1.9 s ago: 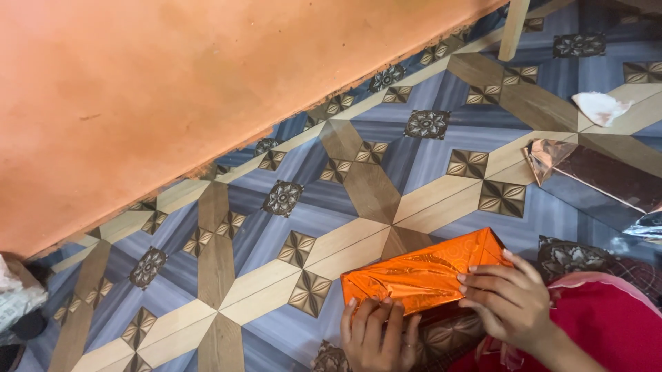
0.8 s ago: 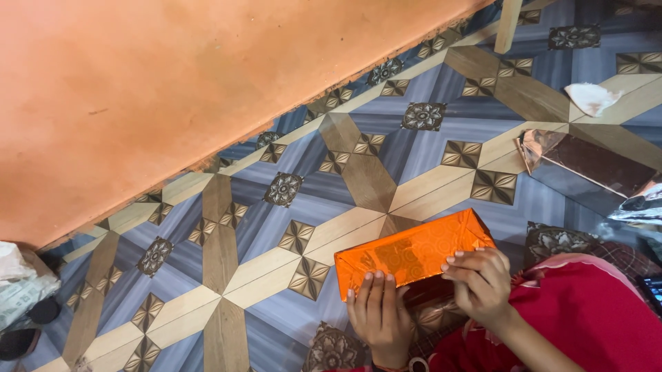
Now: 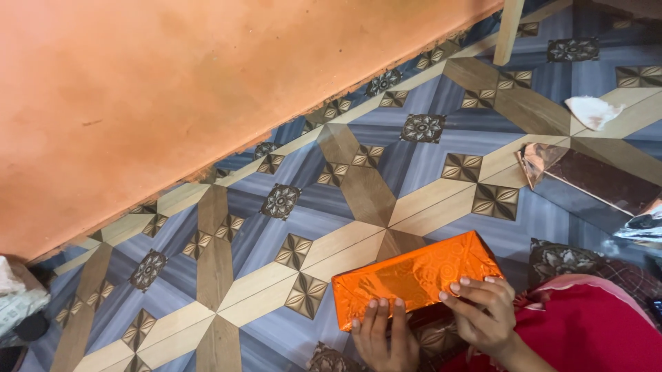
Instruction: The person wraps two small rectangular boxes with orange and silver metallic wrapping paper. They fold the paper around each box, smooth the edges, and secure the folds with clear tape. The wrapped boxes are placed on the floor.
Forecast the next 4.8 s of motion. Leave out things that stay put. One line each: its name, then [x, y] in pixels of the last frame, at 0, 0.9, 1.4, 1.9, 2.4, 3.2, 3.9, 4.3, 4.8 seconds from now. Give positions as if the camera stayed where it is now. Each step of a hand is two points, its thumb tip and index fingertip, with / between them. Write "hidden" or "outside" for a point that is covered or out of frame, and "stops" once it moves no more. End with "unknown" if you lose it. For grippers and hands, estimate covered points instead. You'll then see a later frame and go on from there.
left hand: [404, 311]/[397, 300] [408, 309]/[388, 301] [409, 312]/[389, 306] [409, 311]/[390, 304] [411, 304]/[395, 296] [418, 299]/[403, 289] stops
right hand: [450, 296]/[443, 295] [618, 228]/[624, 196] [601, 211]/[620, 208] [614, 206]/[624, 203] [560, 195]/[557, 194] [441, 297]/[439, 289] [433, 276]/[429, 268] [437, 305]/[433, 299] [437, 314]/[434, 300]

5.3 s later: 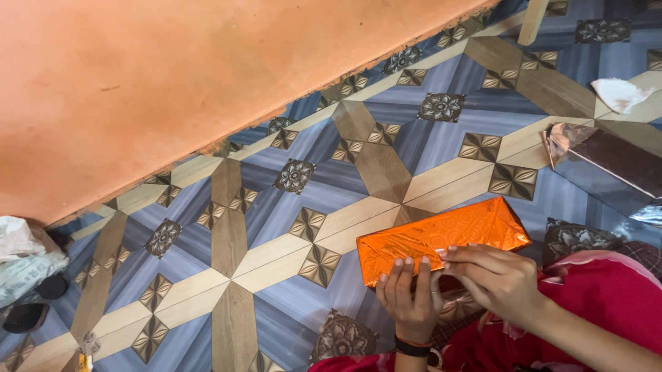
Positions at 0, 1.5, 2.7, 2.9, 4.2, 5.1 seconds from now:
orange foil-wrapped box: [443, 242] [441, 259] [473, 252] [471, 252] [367, 266] [388, 247]
left hand: [437, 270]/[424, 259] [405, 307]/[388, 296] [372, 287]/[372, 274] [375, 288]/[372, 278] [339, 307]/[321, 321] [342, 310]/[328, 316]
right hand: [453, 270]/[451, 266] [483, 299]/[484, 263] [578, 218]/[572, 213] [571, 223]/[550, 224] [484, 250]/[487, 253] [451, 280]/[442, 283]

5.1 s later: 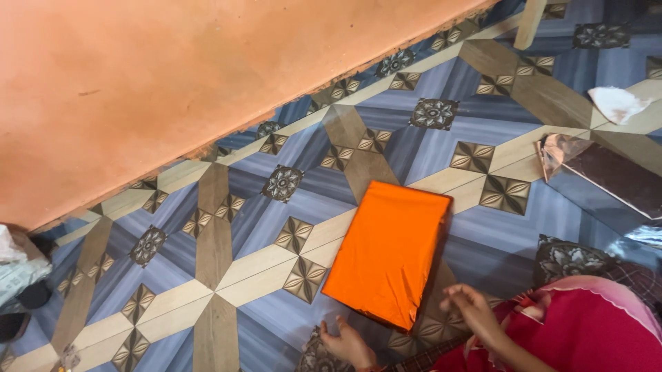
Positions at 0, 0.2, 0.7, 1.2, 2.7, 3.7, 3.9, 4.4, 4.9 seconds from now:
orange foil-wrapped box: [388, 254] [399, 253] [398, 253] [393, 223] [367, 175] stops
silver foil-wrapped box: [608, 183] [608, 183] [608, 183] hidden outside [440, 249] [421, 302] [427, 302] [412, 279]
left hand: [338, 316]/[323, 322] [372, 306]/[345, 317] [403, 318]/[358, 304] [374, 286]/[362, 290] [353, 314]/[343, 310] [384, 312]/[365, 302] [385, 315]/[355, 305] [365, 304]/[353, 306] [353, 315]/[360, 315]
right hand: [453, 290]/[444, 292] [468, 254]/[468, 252] [468, 222]/[475, 214] [451, 218]/[470, 205] [640, 176]/outside [486, 264]/[465, 259] [477, 270]/[456, 266] [499, 248]/[498, 232] [432, 315]/[426, 257]

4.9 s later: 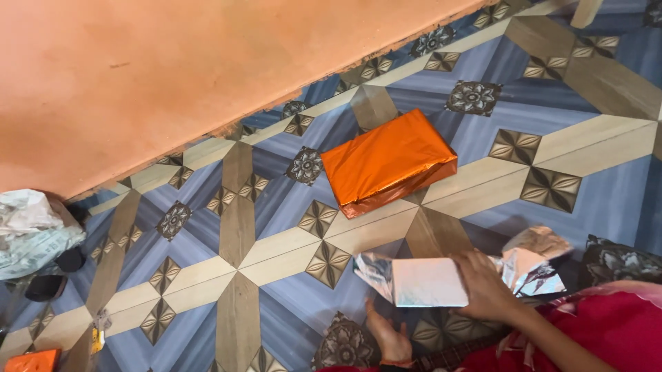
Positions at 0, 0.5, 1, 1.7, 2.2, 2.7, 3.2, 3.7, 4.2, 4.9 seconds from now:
silver foil-wrapped box: [440, 281] [431, 266] [428, 280] [454, 283] [457, 279] [456, 277] [457, 279] [463, 269] [479, 279] [467, 294]
left hand: [368, 304]/[375, 304] [407, 295]/[386, 274] [461, 321]/[393, 286] [446, 317]/[405, 274] [452, 318]/[426, 290] [411, 298]/[410, 293] [400, 300]/[397, 303] [392, 300]/[389, 302] [416, 305]/[419, 308] [453, 311]/[448, 304]
right hand: [451, 312]/[449, 251] [449, 307]/[476, 246] [448, 321]/[460, 262] [453, 332]/[473, 264] [461, 318]/[470, 259] [463, 317]/[464, 255] [469, 318]/[461, 264] [481, 303]/[483, 259] [526, 257]/[482, 254] [499, 263]/[464, 261]

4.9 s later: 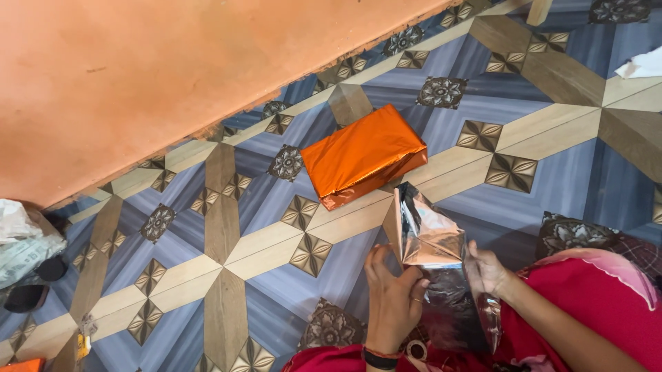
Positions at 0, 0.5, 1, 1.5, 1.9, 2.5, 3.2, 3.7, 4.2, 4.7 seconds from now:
silver foil-wrapped box: [443, 271] [441, 269] [442, 272] [441, 269] [428, 250] [423, 262] [412, 262] [444, 275] [408, 280] [409, 255]
left hand: [425, 283]/[421, 276] [425, 277]/[414, 278] [420, 280]/[401, 291] [418, 287]/[401, 272] [415, 286]/[393, 264] [453, 280]/[405, 251] [433, 289]/[389, 255] [447, 314]/[373, 283] [437, 311]/[344, 310] [427, 292]/[367, 261]
right hand: [473, 242]/[442, 245] [472, 243]/[443, 248] [476, 244]/[444, 251] [473, 253]/[445, 250] [447, 278]/[449, 228] [441, 291]/[433, 240] [444, 294]/[434, 236] [470, 295]/[464, 247] [454, 299]/[456, 238] [429, 307]/[438, 247]

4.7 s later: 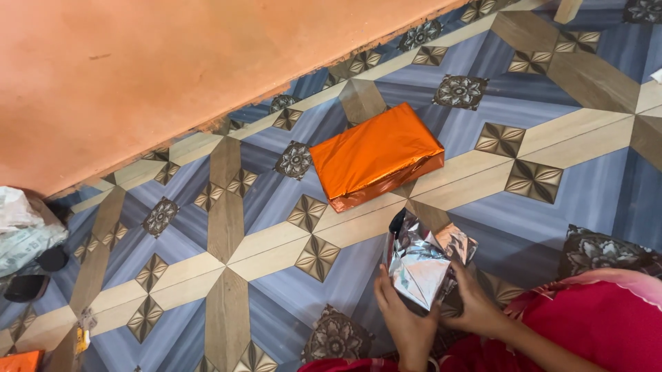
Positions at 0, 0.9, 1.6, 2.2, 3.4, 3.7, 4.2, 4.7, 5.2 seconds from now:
silver foil-wrapped box: [422, 262] [436, 260] [430, 259] [444, 273] [459, 288] [459, 286] [460, 289] [458, 287] [458, 281]
left hand: [440, 303]/[378, 268] [462, 298]/[401, 276] [453, 295]/[384, 275] [443, 319]/[382, 259] [428, 293]/[421, 277] [430, 296]/[425, 280] [437, 299]/[430, 286] [436, 299]/[427, 278] [455, 296]/[453, 279]
right hand: [440, 317]/[452, 255] [442, 279]/[458, 264] [444, 302]/[465, 246] [458, 277]/[462, 250] [436, 275]/[454, 251] [445, 266]/[447, 253] [446, 271]/[452, 245] [446, 272]/[451, 252] [448, 266]/[447, 252]

